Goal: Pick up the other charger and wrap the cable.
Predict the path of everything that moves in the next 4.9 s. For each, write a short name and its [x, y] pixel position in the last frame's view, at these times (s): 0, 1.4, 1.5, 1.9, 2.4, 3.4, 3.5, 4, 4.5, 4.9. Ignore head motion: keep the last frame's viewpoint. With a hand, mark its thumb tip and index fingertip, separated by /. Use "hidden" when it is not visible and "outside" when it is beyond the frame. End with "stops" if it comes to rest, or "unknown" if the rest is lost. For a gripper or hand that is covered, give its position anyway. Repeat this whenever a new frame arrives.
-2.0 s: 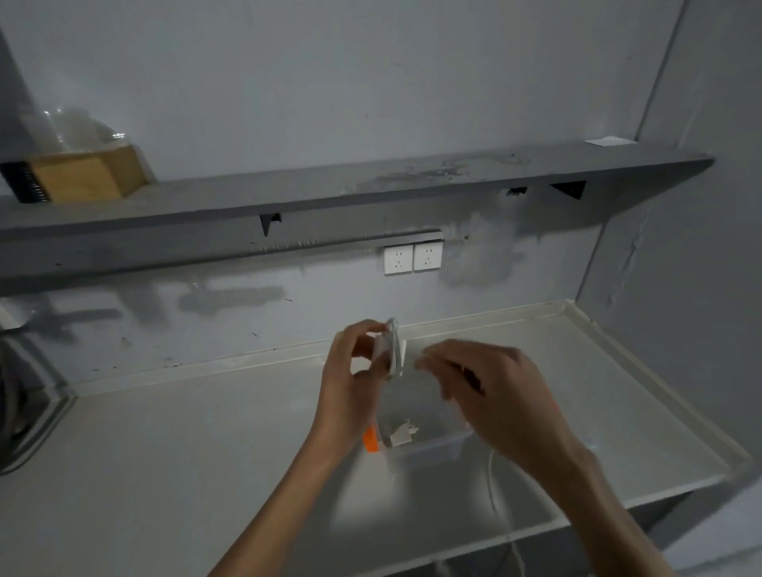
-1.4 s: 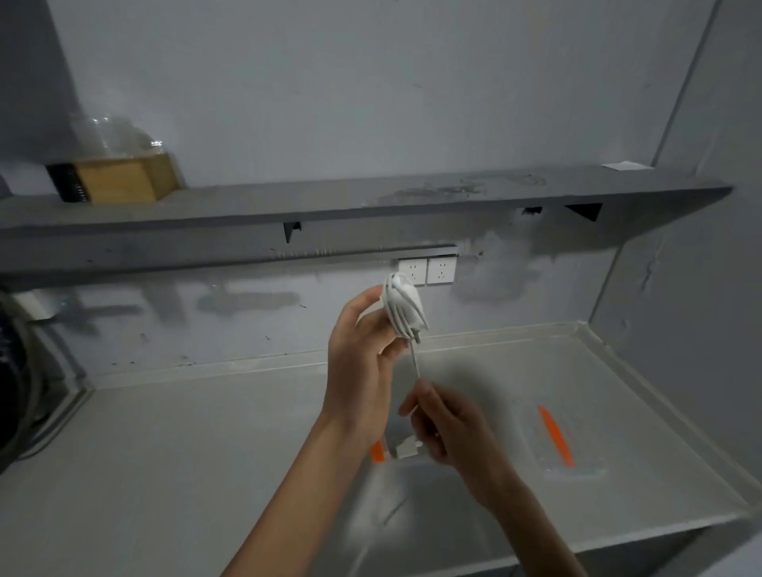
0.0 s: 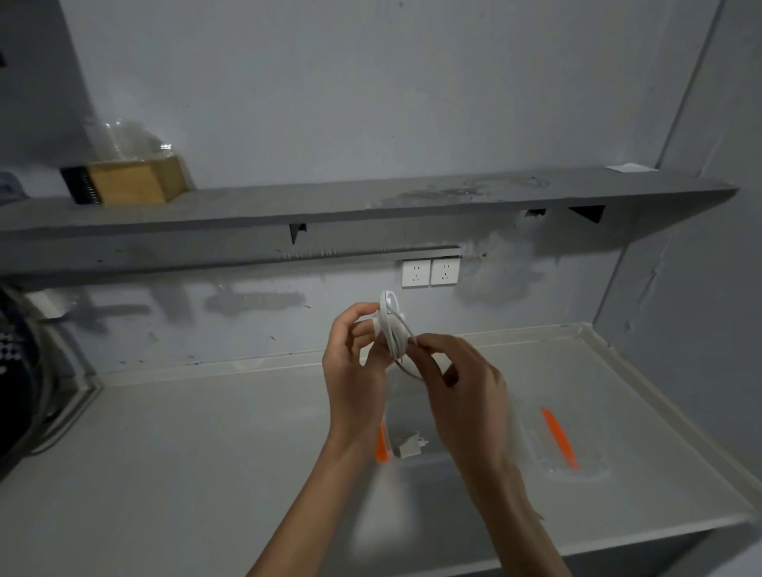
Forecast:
white charger with long cable: [393, 326] [418, 317] [416, 318] [421, 316] [462, 313] [407, 310] [407, 313] [399, 315] [401, 259] [373, 261]
left hand: [389, 335]/[380, 309] [412, 334]/[407, 301] [410, 331]/[401, 302] [413, 323]/[402, 301] [460, 326]/[446, 293] [404, 342]/[400, 293] [405, 343]/[401, 296] [384, 322]/[405, 282] [382, 276]/[410, 232] [353, 259]/[370, 226]
right hand: [415, 347]/[415, 343] [423, 355]/[438, 358] [422, 356]/[434, 358] [429, 352]/[442, 356] [474, 346]/[492, 349] [446, 313]/[442, 303] [447, 316]/[441, 312] [457, 335]/[441, 308] [398, 257]/[383, 261] [401, 269]/[387, 254]

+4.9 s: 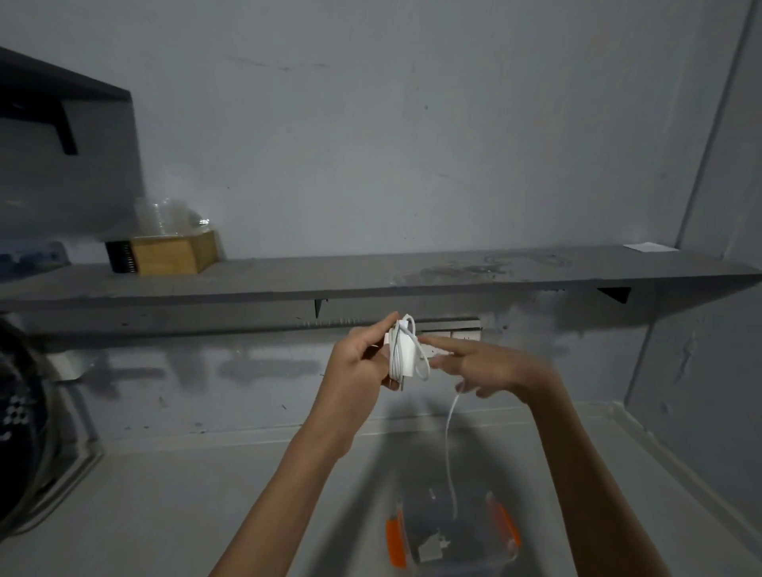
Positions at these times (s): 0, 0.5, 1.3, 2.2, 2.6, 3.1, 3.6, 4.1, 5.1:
white charger with long cable: [404, 350] [405, 362] [409, 344] [386, 360] [416, 358] [373, 352] [454, 420] [430, 370] [436, 368]
left hand: [386, 351]/[403, 317] [386, 359]/[398, 321] [387, 356]/[404, 316] [376, 362]/[400, 343] [396, 364]/[411, 323] [360, 355]/[369, 323] [434, 416]/[464, 375] [409, 379]/[431, 337] [420, 377]/[438, 329]
right hand: [432, 358]/[416, 340] [403, 315]/[381, 340] [409, 321]/[379, 335] [419, 413]/[410, 372] [424, 360]/[405, 363] [408, 473]/[389, 479] [458, 337]/[450, 337] [429, 411]/[410, 427] [444, 395]/[431, 423]

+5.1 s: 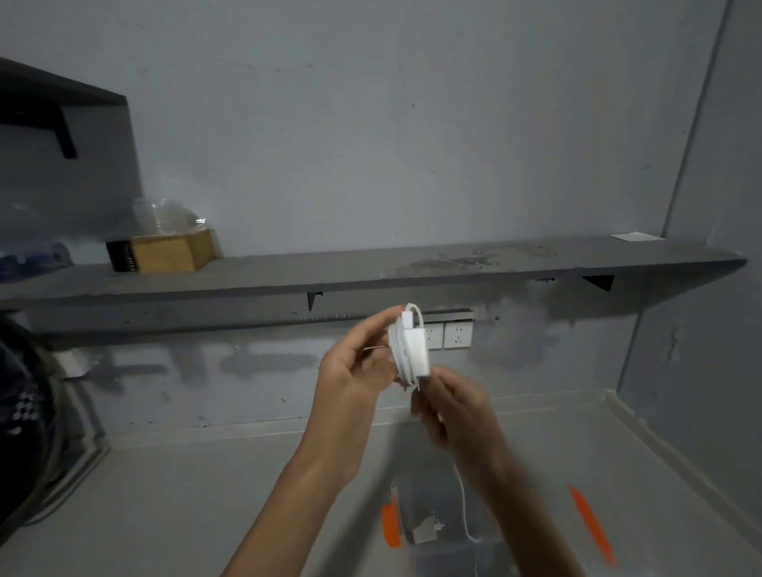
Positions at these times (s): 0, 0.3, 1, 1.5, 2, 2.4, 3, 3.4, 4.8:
white charger with long cable: [411, 349] [351, 335] [403, 356] [386, 376] [400, 390] [372, 393] [403, 388] [386, 394] [400, 453]
left hand: [394, 356]/[409, 311] [338, 346]/[346, 310] [388, 363]/[393, 321] [388, 376]/[386, 352] [378, 393]/[377, 349] [367, 379]/[374, 358] [390, 397]/[403, 346] [370, 395]/[380, 364] [392, 416]/[397, 439]
right hand: [420, 374]/[408, 400] [387, 454]/[374, 461] [414, 376]/[404, 403] [412, 373]/[407, 386] [412, 388]/[401, 406] [386, 436]/[383, 440] [422, 380]/[404, 376] [404, 420]/[395, 374] [417, 447]/[401, 444]

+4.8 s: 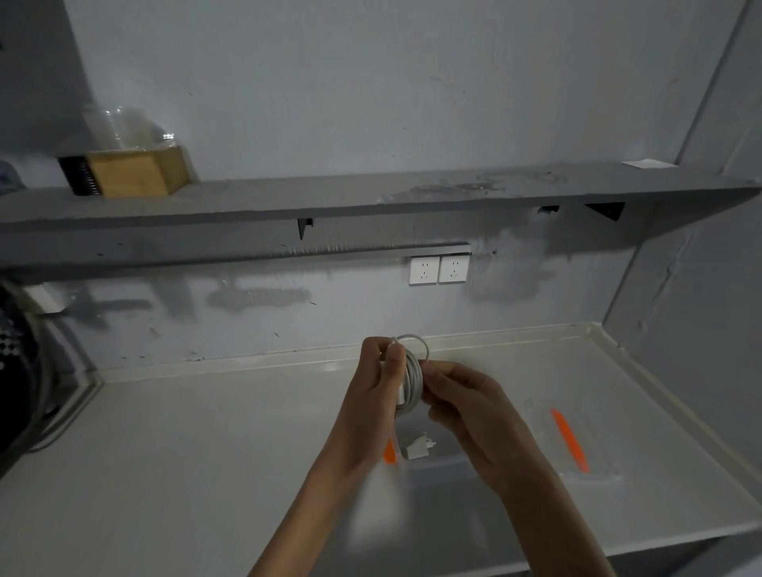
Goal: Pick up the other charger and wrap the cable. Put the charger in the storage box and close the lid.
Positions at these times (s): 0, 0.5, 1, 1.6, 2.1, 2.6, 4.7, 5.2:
white charger with long cable: [407, 378] [394, 378] [364, 372] [345, 364] [365, 383] [399, 389] [447, 465] [445, 454]
left hand: [400, 341]/[405, 365] [411, 367]/[403, 370] [353, 353]/[363, 355] [332, 362]/[329, 348] [355, 363]/[369, 368] [394, 369]/[399, 370] [454, 443]/[446, 440] unknown
right hand: [425, 373]/[407, 370] [419, 392]/[399, 392] [363, 388]/[360, 380] [348, 395]/[349, 368] [405, 395]/[396, 387] [484, 358]/[477, 346] [476, 418]/[477, 397] [446, 446]/[446, 450]

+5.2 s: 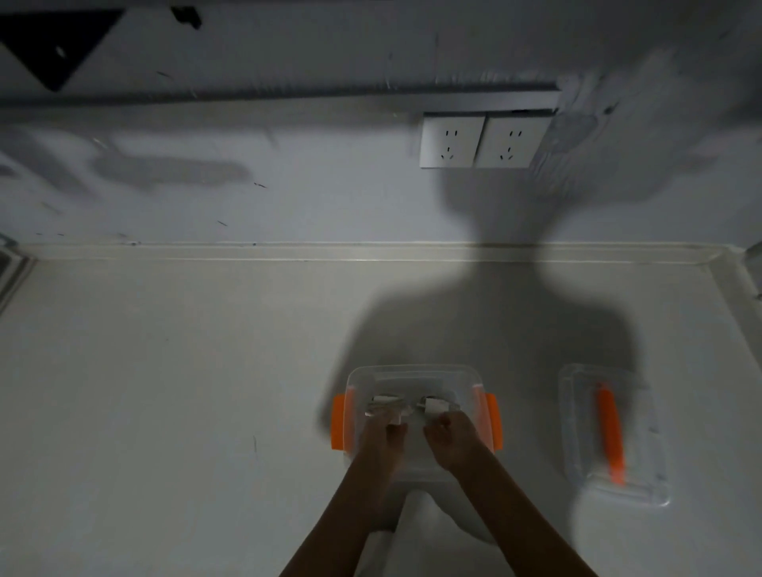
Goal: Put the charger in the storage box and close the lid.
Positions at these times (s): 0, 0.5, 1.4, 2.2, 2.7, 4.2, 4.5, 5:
clear lid with orange handle: [612, 433] [612, 433] [610, 438] [422, 392] [416, 421] [416, 467] [420, 479] [418, 468]
clear storage box with orange latches: [416, 421] [416, 421] [416, 421] [416, 421] [416, 421] [416, 421] [416, 421] [419, 471]
small white charger: [396, 416] [401, 418] hidden outside outside outside outside hidden
right hand: [427, 431]/[427, 433] [416, 433]/[426, 444] [636, 493]/[636, 491] [486, 424]/[490, 380] [487, 462]/[493, 422] [437, 463]/[461, 422] [461, 467]/[502, 421] [471, 480]/[497, 458]

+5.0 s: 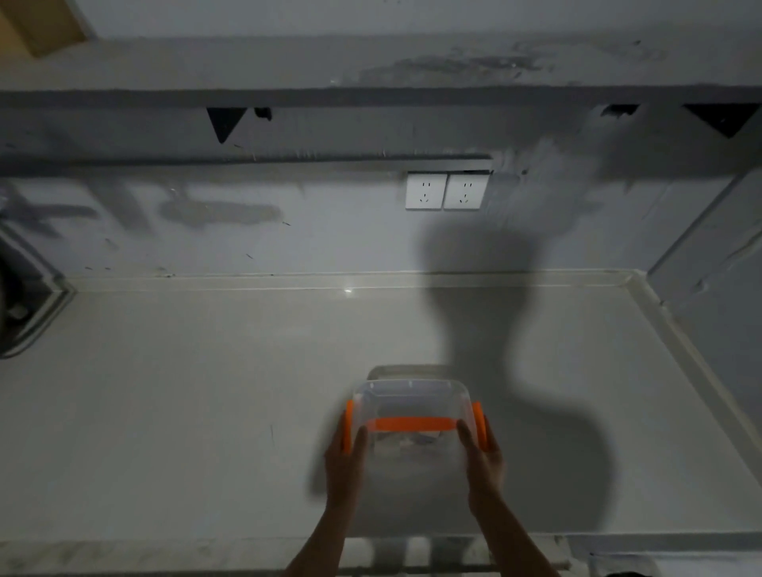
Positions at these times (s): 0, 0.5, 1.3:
left hand: [367, 427]/[349, 410] [367, 426]/[351, 405] [398, 467]/[388, 438]
right hand: [456, 426]/[476, 415] [461, 423]/[470, 423] [430, 462]/[432, 442]

